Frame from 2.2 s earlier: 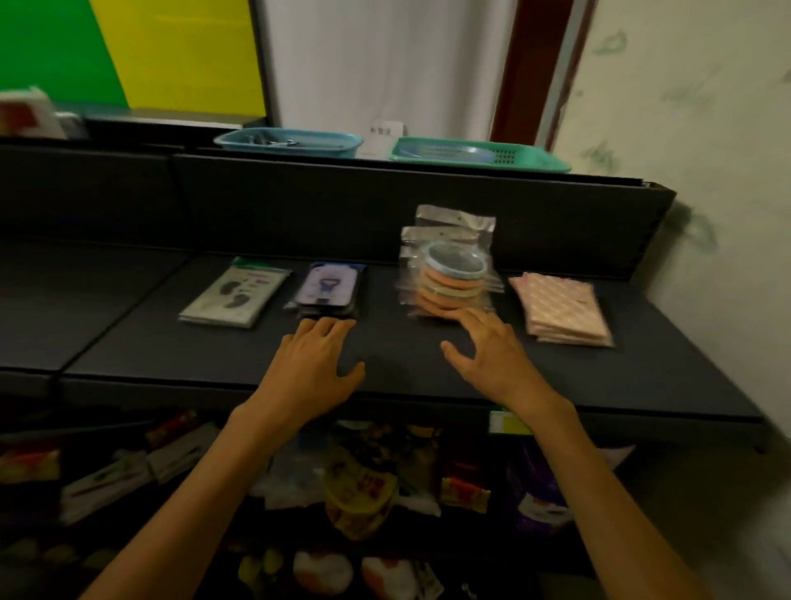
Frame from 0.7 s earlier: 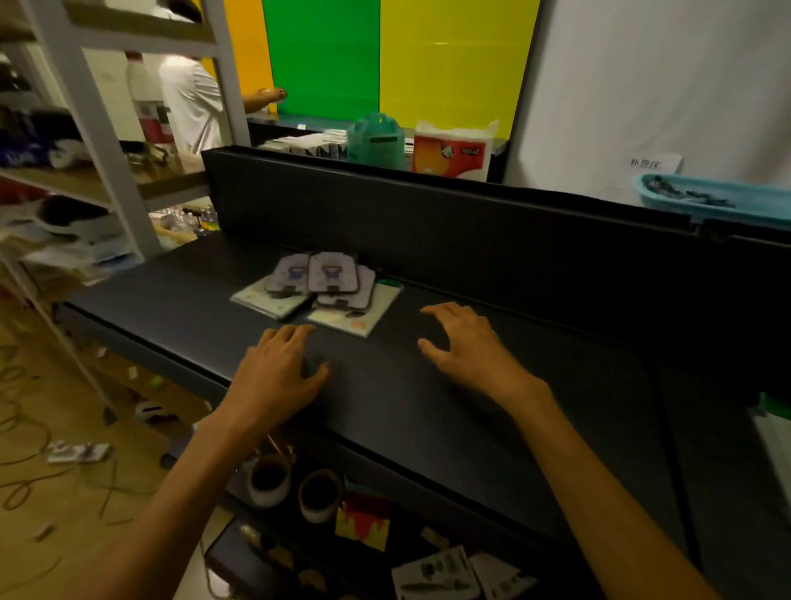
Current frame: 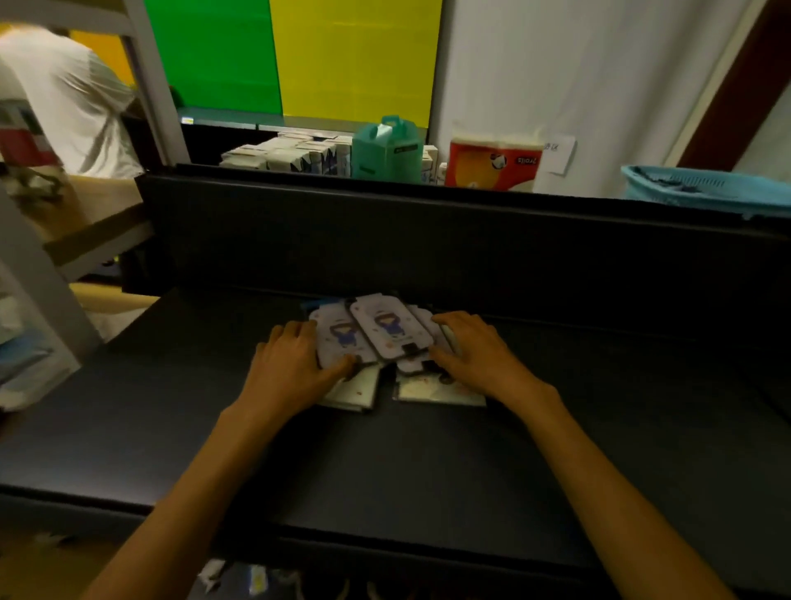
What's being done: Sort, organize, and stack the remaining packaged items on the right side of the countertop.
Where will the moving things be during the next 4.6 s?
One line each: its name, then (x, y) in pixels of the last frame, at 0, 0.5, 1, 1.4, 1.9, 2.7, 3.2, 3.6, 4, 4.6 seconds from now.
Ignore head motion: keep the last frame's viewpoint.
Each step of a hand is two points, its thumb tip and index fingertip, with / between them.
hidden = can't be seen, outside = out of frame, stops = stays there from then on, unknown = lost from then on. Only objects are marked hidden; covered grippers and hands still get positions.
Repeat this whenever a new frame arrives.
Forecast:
purple cartoon girl packet: (342, 335) (341, 327) (348, 312) (365, 302) (574, 376) outside outside outside outside outside
purple cartoon girl packet: (391, 325) (389, 323) (411, 313) (483, 333) (756, 457) outside outside outside outside outside
left hand: (357, 355)/(315, 322) (348, 347)/(327, 301) (338, 334)/(324, 288) (346, 325)/(340, 276) (552, 402)/(544, 333) outside outside outside outside outside
right hand: (426, 348)/(431, 313) (380, 345)/(415, 305) (412, 328)/(430, 306) (503, 354)/(515, 320) outside outside outside outside outside outside

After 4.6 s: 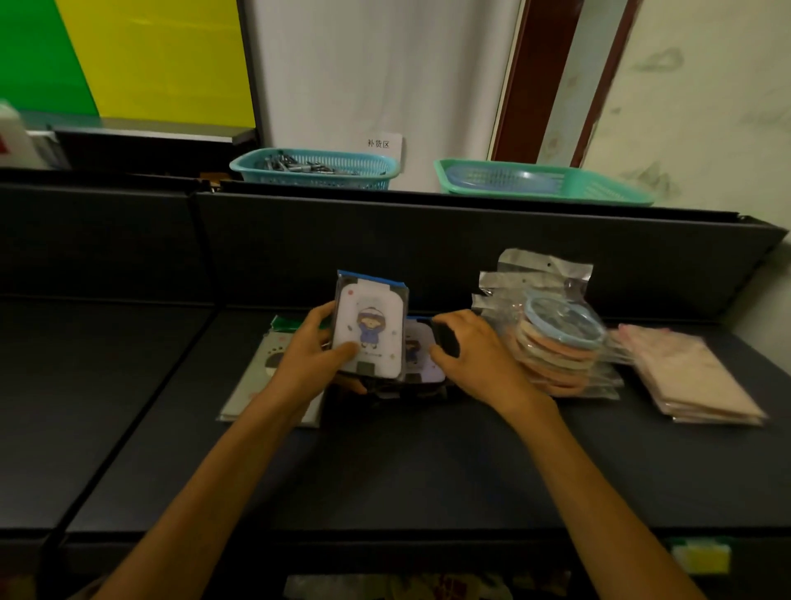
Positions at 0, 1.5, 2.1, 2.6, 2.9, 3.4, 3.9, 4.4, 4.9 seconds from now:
purple cartoon girl packet: (370, 327) (401, 346) stops
left hand: (359, 344)/(342, 303) (196, 402)/(174, 351) outside outside outside outside outside outside outside
right hand: (430, 344)/(433, 312) (296, 370)/(298, 333) outside outside outside outside outside outside outside

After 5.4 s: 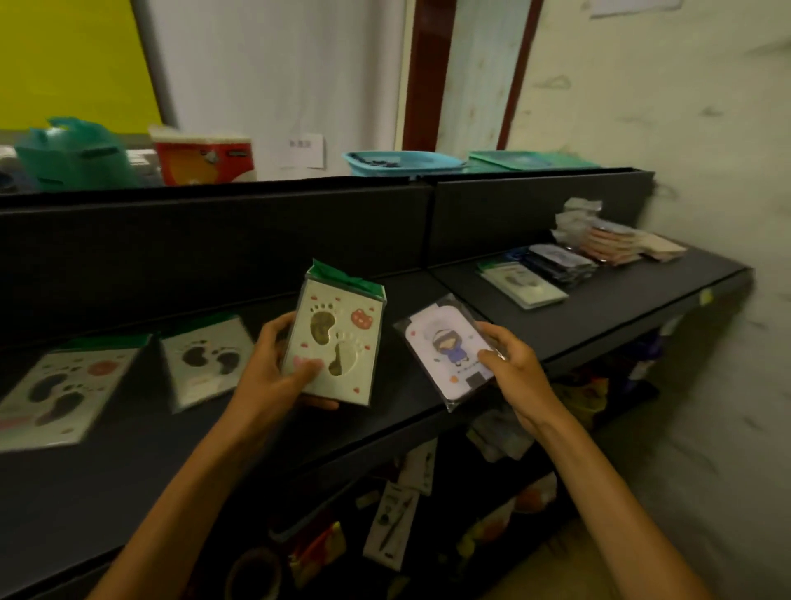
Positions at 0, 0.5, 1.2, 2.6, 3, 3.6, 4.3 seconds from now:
purple cartoon girl packet: (449, 349) (616, 345) (619, 279) (561, 253) stops
green footprint packet: (336, 335) (511, 321) (548, 261) (519, 259) (519, 278) stops
left hand: (318, 359)/(298, 311) (508, 340)/(491, 298) (548, 272)/(534, 242) (532, 269)/(509, 246) (534, 280)/(508, 266) (536, 291)/(507, 272) (480, 337)/(444, 315)
right hand: (480, 347)/(473, 324) (653, 354)/(653, 330) (646, 280)/(645, 263) (578, 247)/(571, 231) (578, 250)/(569, 236) (576, 260)/(563, 242) (517, 300)/(497, 280)

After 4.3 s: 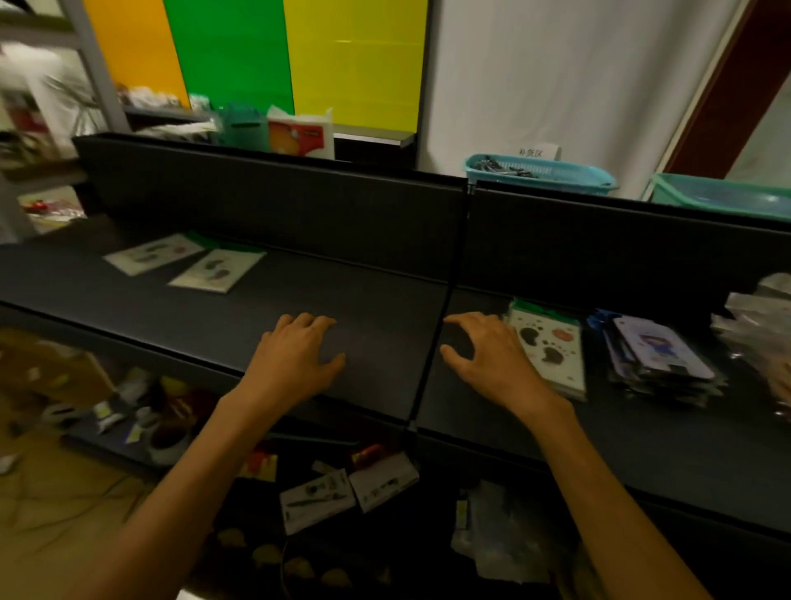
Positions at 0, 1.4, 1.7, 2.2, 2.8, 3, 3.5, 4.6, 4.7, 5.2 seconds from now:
green footprint packet: (154, 254) (154, 254) (183, 261) (184, 263) (184, 265) (177, 275) (186, 280) (410, 363) (434, 364) (494, 311)
green footprint packet: (219, 267) (219, 267) (215, 270) (218, 269) (220, 271) (216, 272) (218, 275) (507, 473) (533, 469) (598, 360)
left hand: (346, 348)/(334, 310) (131, 264)/(129, 236) (141, 259)/(142, 235) (133, 263)/(143, 236) (122, 249)/(130, 225) (117, 247)/(132, 238) (119, 253)/(138, 239) (347, 352)/(366, 313) (376, 353)/(393, 315) (456, 305)/(458, 274)
right hand: (440, 343)/(444, 313) (192, 257)/(207, 235) (195, 255)/(216, 235) (173, 273)/(233, 262) (191, 272)/(243, 259) (195, 269)/(224, 265) (201, 277)/(225, 263) (504, 513)/(565, 488) (535, 505)/(593, 481) (613, 377)/(652, 352)

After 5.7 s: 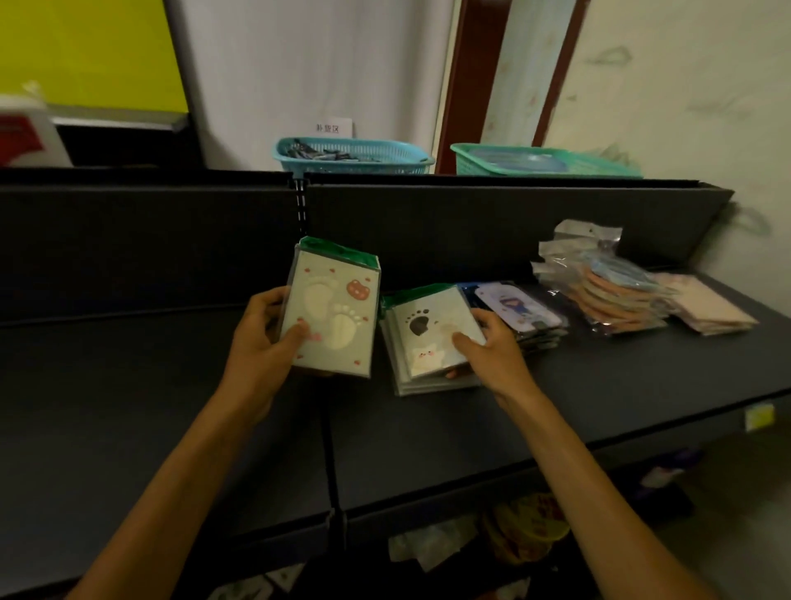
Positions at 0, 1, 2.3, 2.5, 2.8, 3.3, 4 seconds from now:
green footprint packet: (331, 309) (413, 324) (411, 331) (417, 335) (417, 331) stops
green footprint packet: (434, 329) (475, 348) hidden hidden hidden hidden hidden
stack of green footprint packets: (426, 375) (426, 375) (413, 348) (419, 348) (418, 343) stops
left hand: (303, 324)/(287, 287) (412, 333)/(388, 306) (430, 358)/(378, 315) (443, 387)/(383, 312) (439, 375)/(379, 310) (436, 370)/(380, 309) (436, 367)/(385, 313)
right hand: (454, 336)/(462, 312) (493, 331)/(487, 298) (443, 342)/(446, 305) (447, 384)/(449, 306) (446, 379)/(452, 301) stops

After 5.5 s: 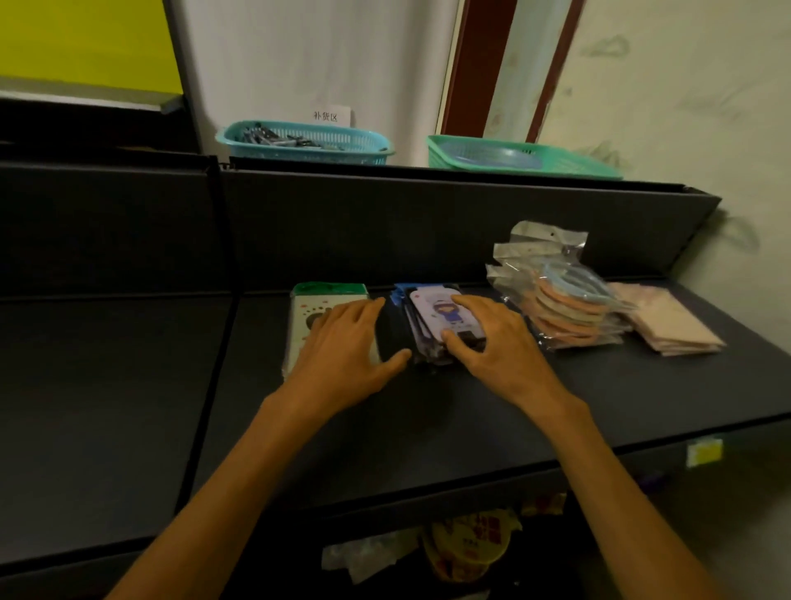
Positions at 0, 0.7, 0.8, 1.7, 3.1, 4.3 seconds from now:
purple cartoon girl packet: (445, 313) (453, 313) (451, 312) (453, 313) (471, 313) (462, 315)
stack of purple cartoon packets: (439, 329) (469, 322) (467, 321) (467, 322) (488, 296) (477, 323)
left hand: (411, 350)/(381, 285) (469, 343)/(431, 301) (461, 343)/(420, 299) (469, 326)/(443, 305) (474, 349)/(443, 284) (469, 326)/(430, 317)
right hand: (441, 334)/(452, 294) (471, 333)/(462, 300) (472, 336)/(464, 299) (467, 326)/(458, 305) (473, 340)/(480, 292) (478, 321)/(476, 310)

